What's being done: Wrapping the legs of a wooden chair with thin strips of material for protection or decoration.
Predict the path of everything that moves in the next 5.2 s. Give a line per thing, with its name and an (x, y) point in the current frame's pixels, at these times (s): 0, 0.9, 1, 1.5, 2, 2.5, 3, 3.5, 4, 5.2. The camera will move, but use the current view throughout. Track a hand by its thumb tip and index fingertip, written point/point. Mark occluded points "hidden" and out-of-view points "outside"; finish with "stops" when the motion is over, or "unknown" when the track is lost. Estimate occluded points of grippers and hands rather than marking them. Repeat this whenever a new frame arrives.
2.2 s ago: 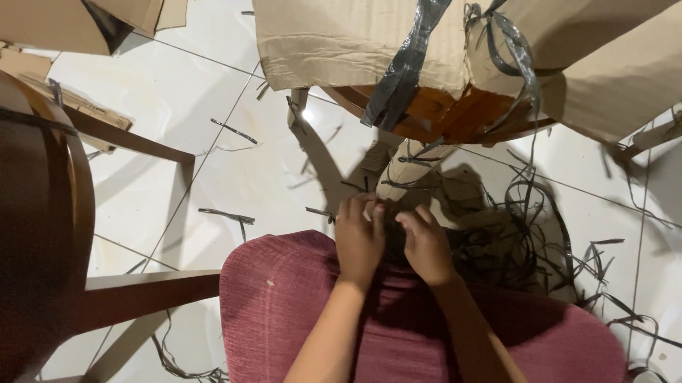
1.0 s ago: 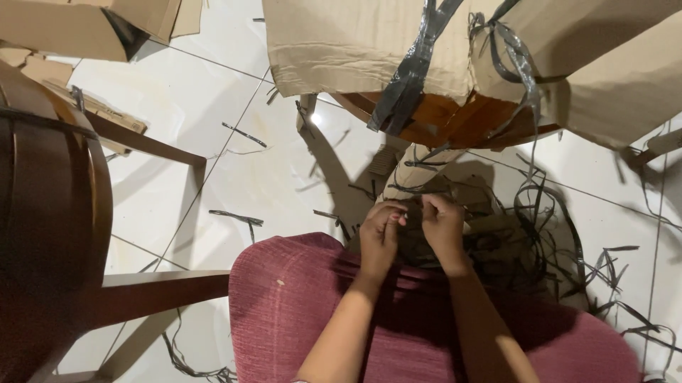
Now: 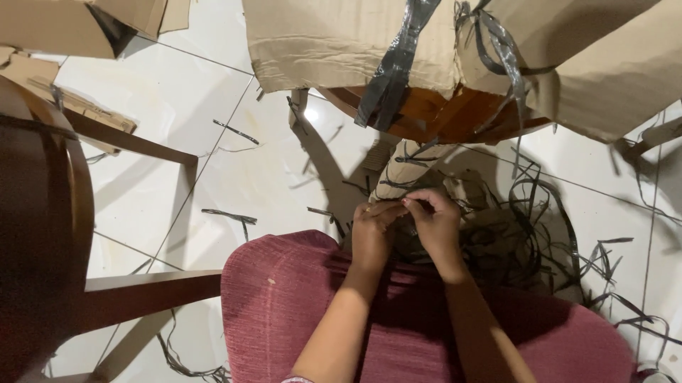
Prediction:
short black plastic tie strip: (401, 202) (387, 202) (389, 202) (389, 200) (387, 203) (389, 202) (389, 205) (391, 203) (390, 200) (383, 197)
left hand: (400, 209)/(406, 210) (382, 196)/(380, 197) (385, 196)/(380, 196) (394, 196)/(384, 197) (388, 212)/(374, 207) (391, 210)/(378, 209) (386, 207)/(370, 217) (381, 208)/(372, 218) (375, 217)/(375, 216) (405, 302)/(399, 306)
right hand: (406, 200)/(408, 194) (406, 206)/(391, 197) (402, 210)/(390, 200) (403, 207)/(389, 207) (407, 207)/(396, 203) (400, 210)/(396, 205) (403, 209)/(399, 207) (410, 195)/(415, 208) (407, 196)/(420, 205) (446, 217)/(440, 221)

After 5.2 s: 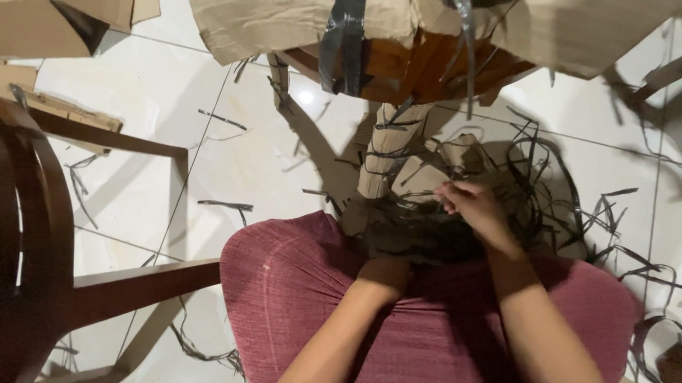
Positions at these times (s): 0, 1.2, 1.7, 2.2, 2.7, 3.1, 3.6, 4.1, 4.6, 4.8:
tangled bundle of black plastic strips: (458, 226) (464, 223) (464, 221) (467, 215) (469, 216) (465, 217) (469, 217) (471, 219) (483, 219) (483, 219)
right hand: (444, 186)/(438, 190) (427, 225)/(415, 212) (407, 216)/(413, 197) (426, 190)/(428, 191) (432, 178)/(432, 182) (471, 185)/(472, 177) (424, 200)/(426, 195) (414, 192)/(411, 190) (397, 199)/(393, 205) (398, 197)/(394, 204)

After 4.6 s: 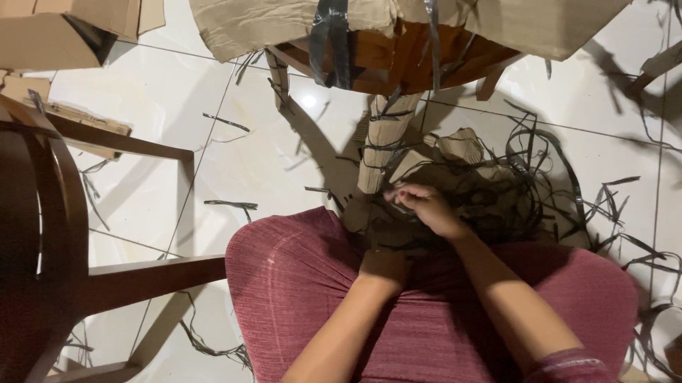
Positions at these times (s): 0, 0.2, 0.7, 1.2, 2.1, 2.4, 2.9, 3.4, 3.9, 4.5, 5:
long black plastic tie strip: hidden (403, 206) (476, 195) (405, 203) (403, 201) (421, 206) (409, 200) (401, 201) (402, 201) (417, 192) (385, 174)
left hand: (409, 264)/(400, 268) (408, 262)/(398, 269) (418, 253)/(405, 256) (416, 202)/(426, 197) (396, 198)/(416, 211) (423, 207)/(434, 221) (408, 199)/(414, 204) (389, 195)/(396, 200) (380, 193)/(390, 202) (354, 190)/(359, 193) (359, 162)/(361, 164)
right hand: (394, 192)/(390, 199) (396, 191)/(392, 198) (518, 193)/(516, 183) (436, 198)/(434, 213) (429, 211)/(423, 208) (426, 201)/(418, 189) (420, 214)/(412, 215) (429, 210)/(420, 213) (431, 210)/(424, 204) (480, 172)/(482, 168) (402, 156)/(401, 155)

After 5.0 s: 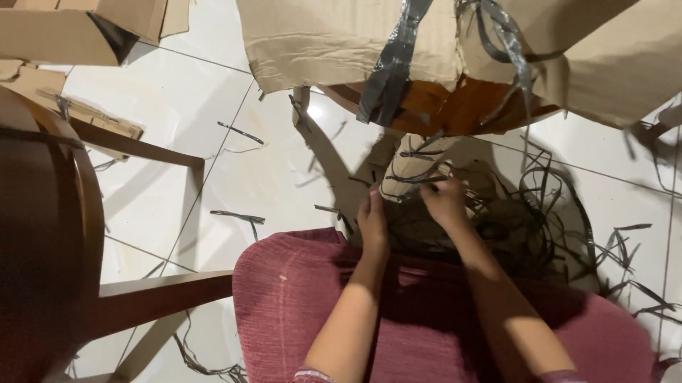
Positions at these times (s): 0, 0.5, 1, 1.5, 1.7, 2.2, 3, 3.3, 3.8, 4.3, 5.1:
long black plastic tie strip: (401, 198) (393, 202) (436, 220) (433, 221) hidden hidden hidden hidden (439, 217) (400, 197) (391, 213)
tangled bundle of black plastic strips: (480, 232) (480, 232) (480, 232) (480, 232) (481, 249) (472, 251) (501, 219) (490, 206) (487, 200) stops
left hand: (377, 184)/(377, 186) (360, 194)/(369, 191) (395, 225)/(401, 225) (440, 303)/(419, 288) (439, 300)/(423, 288) (441, 308)/(427, 294) (434, 322)/(423, 294) (437, 308)/(424, 292) (431, 271)/(429, 263) (364, 202)/(360, 196) (371, 214)/(368, 217)
right hand: (419, 181)/(417, 180) (418, 198)/(419, 196) (472, 212)/(467, 206) (462, 224)/(457, 218) (438, 226)/(439, 219) (448, 241)/(448, 230) (449, 258)/(449, 248) (447, 244)/(448, 239) (481, 208)/(468, 210) (426, 179)/(425, 171) (416, 202)/(413, 198)

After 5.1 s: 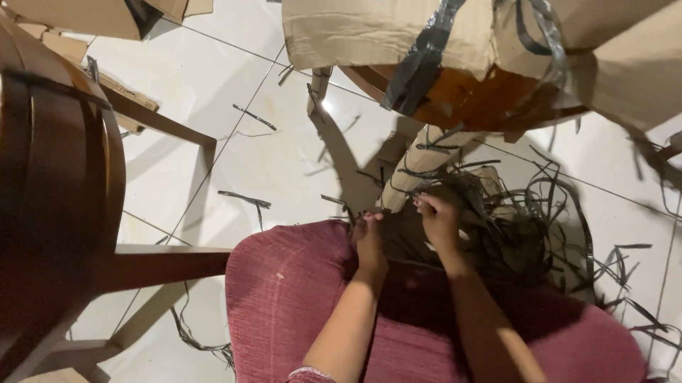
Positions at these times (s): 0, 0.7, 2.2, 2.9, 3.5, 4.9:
long black plastic tie strip: (394, 210) (395, 221) (392, 212) (382, 214) (378, 214) (387, 216)
left hand: (375, 209)/(371, 212) (400, 218)/(405, 212) (381, 213)/(388, 212) (382, 214)/(388, 215) (381, 213)/(387, 211) (389, 214)/(394, 213)
right hand: (420, 201)/(417, 197) (405, 236)/(399, 235) (421, 214)/(431, 202) (454, 192)/(439, 194) (436, 235)/(453, 222) (399, 219)/(393, 211)

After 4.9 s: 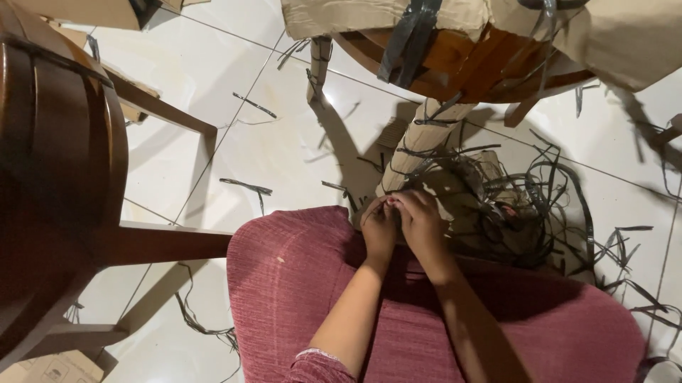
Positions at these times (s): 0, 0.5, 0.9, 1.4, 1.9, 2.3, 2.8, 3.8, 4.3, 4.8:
long black plastic tie strip: (386, 199) (390, 197) (390, 195) (390, 198) (393, 194) (392, 194) (395, 196) (393, 195) (383, 190) (397, 186)
left hand: (388, 198)/(393, 197) (391, 199)/(398, 198) (388, 198)/(395, 199) (393, 197)/(398, 198) (394, 197)/(401, 198) (399, 196)/(402, 199) (406, 201)/(403, 201) (368, 196)/(381, 203) (361, 189)/(359, 195) (392, 186)/(387, 195)
right hand: (397, 201)/(391, 193) (399, 201)/(405, 192) (400, 200)/(400, 195) (402, 203)/(402, 197) (396, 197)/(395, 187) (400, 194)/(399, 187) (400, 193)/(403, 188) (429, 189)/(413, 191) (413, 192)/(406, 191) (414, 189)/(412, 187)

